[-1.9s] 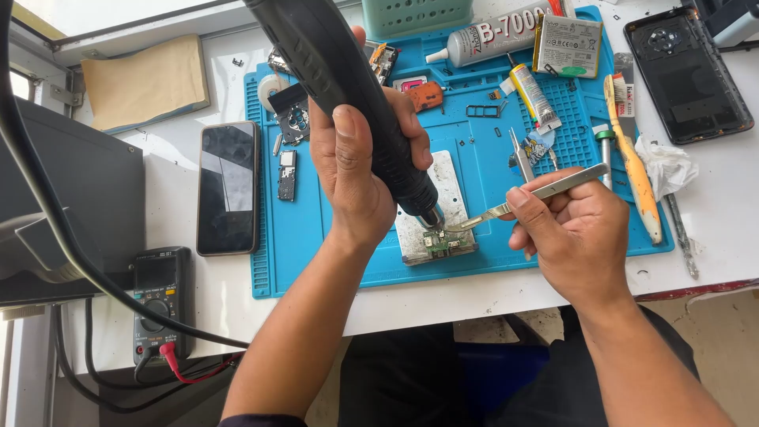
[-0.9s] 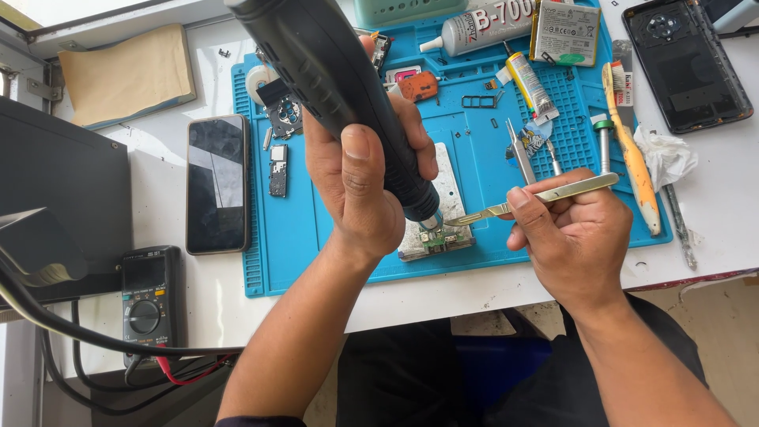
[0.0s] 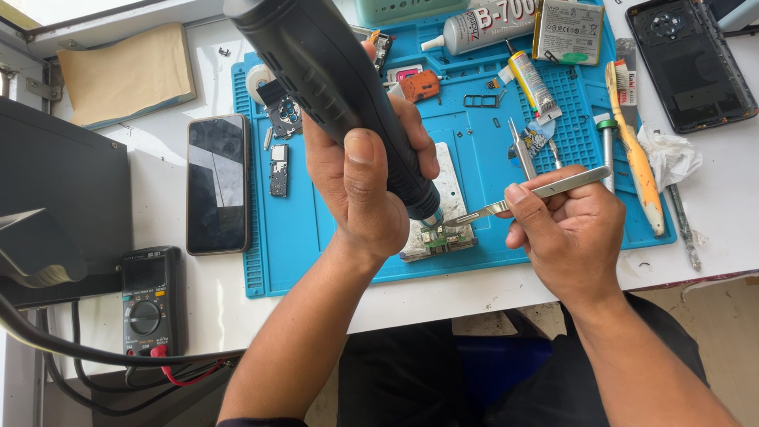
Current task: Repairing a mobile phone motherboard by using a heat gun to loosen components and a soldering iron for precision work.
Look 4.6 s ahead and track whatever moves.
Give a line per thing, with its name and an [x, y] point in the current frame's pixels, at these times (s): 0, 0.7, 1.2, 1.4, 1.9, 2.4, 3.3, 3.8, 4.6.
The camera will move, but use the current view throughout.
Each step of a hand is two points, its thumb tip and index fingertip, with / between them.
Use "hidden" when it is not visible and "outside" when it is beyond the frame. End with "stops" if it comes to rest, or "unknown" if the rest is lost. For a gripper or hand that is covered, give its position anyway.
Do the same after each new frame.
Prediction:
metal scalpel: [528, 197] [528, 196] [525, 198] [523, 201] [527, 202] [528, 200] [510, 204] [507, 209] [506, 214]
right hand: [510, 186]/[517, 197] [510, 185]/[516, 194] [511, 188]/[514, 193] [513, 192]/[515, 199] [523, 195]/[511, 190] [522, 195]/[540, 190] [525, 200]/[514, 207] [513, 204]/[510, 213] [507, 209]/[509, 215]

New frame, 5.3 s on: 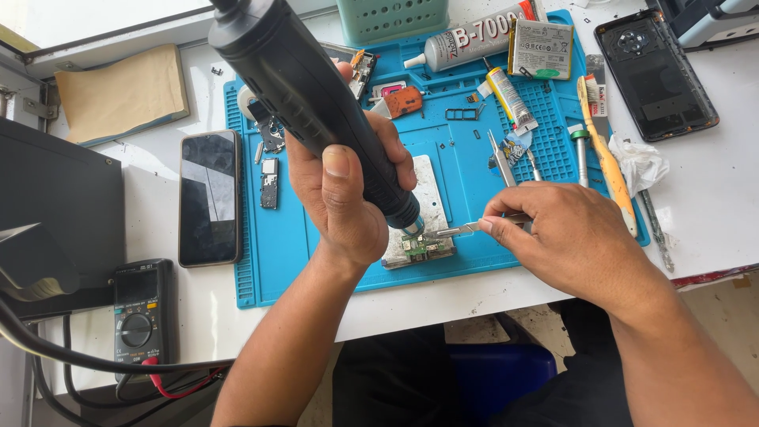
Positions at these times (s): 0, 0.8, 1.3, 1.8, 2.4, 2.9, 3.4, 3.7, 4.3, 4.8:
black hot air gun: [323, 111] [323, 110] [321, 111] [320, 111] [321, 110] [320, 111] [321, 110] [320, 110] [311, 109] [296, 102]
metal scalpel: [486, 223] [490, 227] [487, 228] [486, 227] [486, 228] [485, 228] [485, 228] [485, 228] [490, 225] [485, 242]
left hand: [337, 149]/[345, 74] [338, 149]/[346, 75] [336, 147]/[341, 72] [336, 147]/[341, 75] [338, 147]/[342, 73] [335, 147]/[341, 73] [337, 145]/[342, 72] [338, 144]/[342, 72] [325, 141]/[335, 71] [284, 127]/[308, 52]
right hand: [487, 221]/[489, 234] [487, 225]/[493, 242] [488, 225]/[493, 242] [487, 226]/[490, 238] [487, 225]/[490, 237] [487, 225]/[487, 237] [486, 224]/[487, 240] [485, 224]/[485, 237] [489, 223]/[488, 234] [486, 248]/[484, 245]

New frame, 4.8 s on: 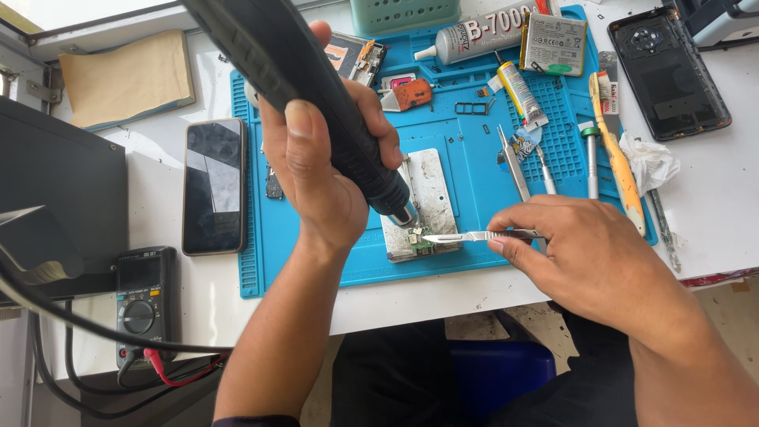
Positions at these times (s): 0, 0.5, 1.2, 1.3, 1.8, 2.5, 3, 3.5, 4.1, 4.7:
black hot air gun: [311, 85] [323, 89] [330, 91] [334, 92] [345, 107] [350, 106] [357, 102] stops
metal scalpel: [492, 236] [490, 234] [505, 217] [504, 221] [485, 243] [482, 243] [476, 248] stops
left hand: [301, 109]/[324, 35] [311, 98]/[342, 30] [309, 78]/[340, 41] [315, 78]/[339, 75] [329, 93]/[353, 83] [344, 105]/[365, 94] [353, 105]/[368, 91] [349, 105]/[370, 79] [355, 107]/[370, 92] [354, 106]/[369, 76]
right hand: [494, 242]/[491, 240] [488, 239]/[488, 244] [506, 222]/[503, 222] [507, 228]/[504, 226] [492, 248]/[493, 248] [489, 248]/[489, 244] [484, 255]/[490, 250] [483, 256]/[488, 255] [485, 259]/[488, 253] [482, 267]/[486, 253]

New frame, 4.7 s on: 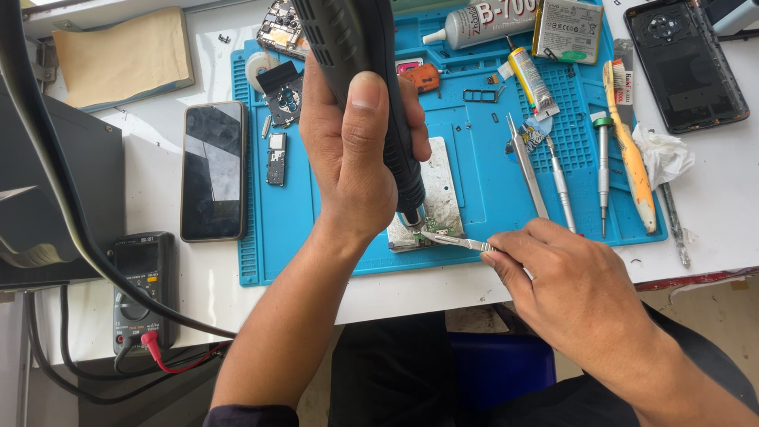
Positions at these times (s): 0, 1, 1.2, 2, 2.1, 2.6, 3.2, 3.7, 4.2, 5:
black hot air gun: [371, 77] [371, 76] [372, 76] [266, 83] [112, 149] outside outside [6, 267] stops
metal scalpel: [483, 246] [485, 242] [484, 243] [504, 233] [512, 219] [552, 208] [558, 208] [576, 186] [572, 197] [554, 185]
left hand: [368, 83]/[383, 54] [368, 82]/[382, 49] [367, 82]/[384, 60] [239, 86]/[277, 23] [108, 168]/[139, 94] outside [11, 307]/[51, 284] [382, 260]/[375, 235] [414, 259]/[412, 249] [390, 140]/[401, 149]
right hand: [489, 259]/[493, 245] [491, 253]/[496, 237] [490, 253]/[494, 240] [505, 244]/[501, 237] [523, 231]/[521, 222] [564, 223]/[565, 205] [571, 223]/[568, 222] [602, 207]/[592, 172] [606, 218]/[585, 192] [605, 207]/[570, 189]

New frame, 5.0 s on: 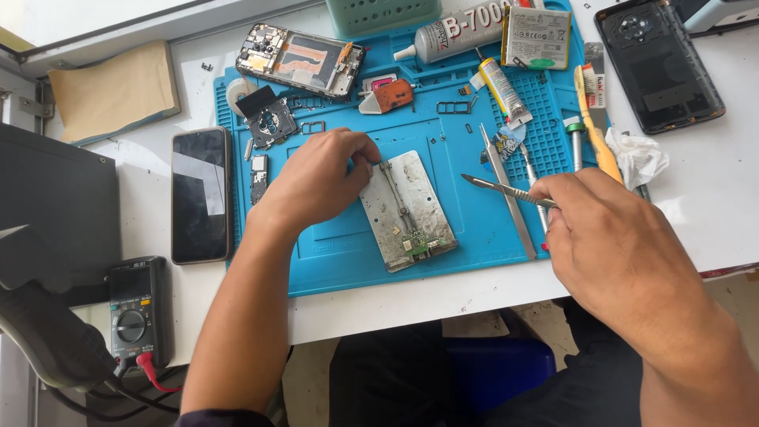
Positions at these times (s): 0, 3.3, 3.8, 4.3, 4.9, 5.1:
metal scalpel: [522, 195] [481, 235] stops
flux syringe with green plunger: hidden outside outside outside [312, 143] [327, 134]
green-handled soldering iron: hidden hidden hidden outside [736, 177] [726, 167]
left hand: [362, 157]/[376, 164] [369, 139]/[363, 135] outside outside [264, 82]/[321, 80] [279, 65]/[341, 61]
right hand: [571, 214]/[538, 198] outside unknown

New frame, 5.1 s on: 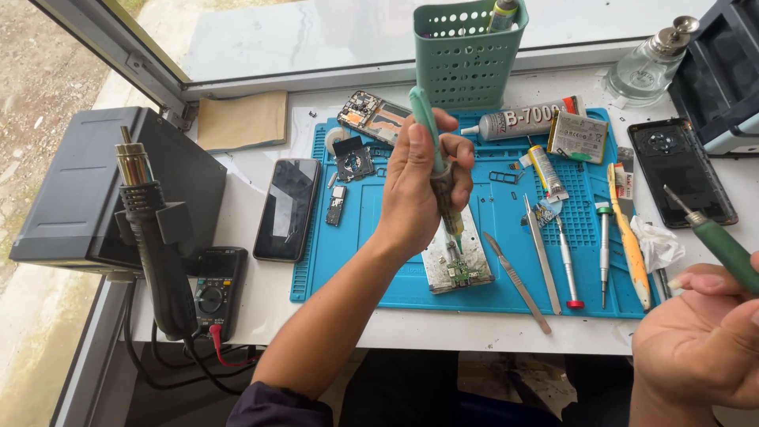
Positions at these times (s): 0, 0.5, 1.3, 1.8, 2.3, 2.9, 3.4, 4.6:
flux syringe with green plunger: [439, 172] [422, 185] [416, 222] [417, 223] [419, 223] [422, 225] [425, 228] [431, 231]
green-handled soldering iron: [726, 249] [720, 251] [697, 247] [689, 250] stops
left hand: [416, 125]/[452, 129] [359, 137]/[410, 196] [372, 173]/[404, 230] [371, 174]/[403, 230] [374, 175]/[405, 231] [380, 181]/[408, 237] [387, 190]/[412, 243] [403, 200]/[420, 248]
right hand: outside outside [740, 290]/[730, 267] [730, 290]/[735, 286] [733, 291]/[743, 289] [734, 292]/[743, 287] [731, 291]/[741, 287] [727, 290]/[742, 288]

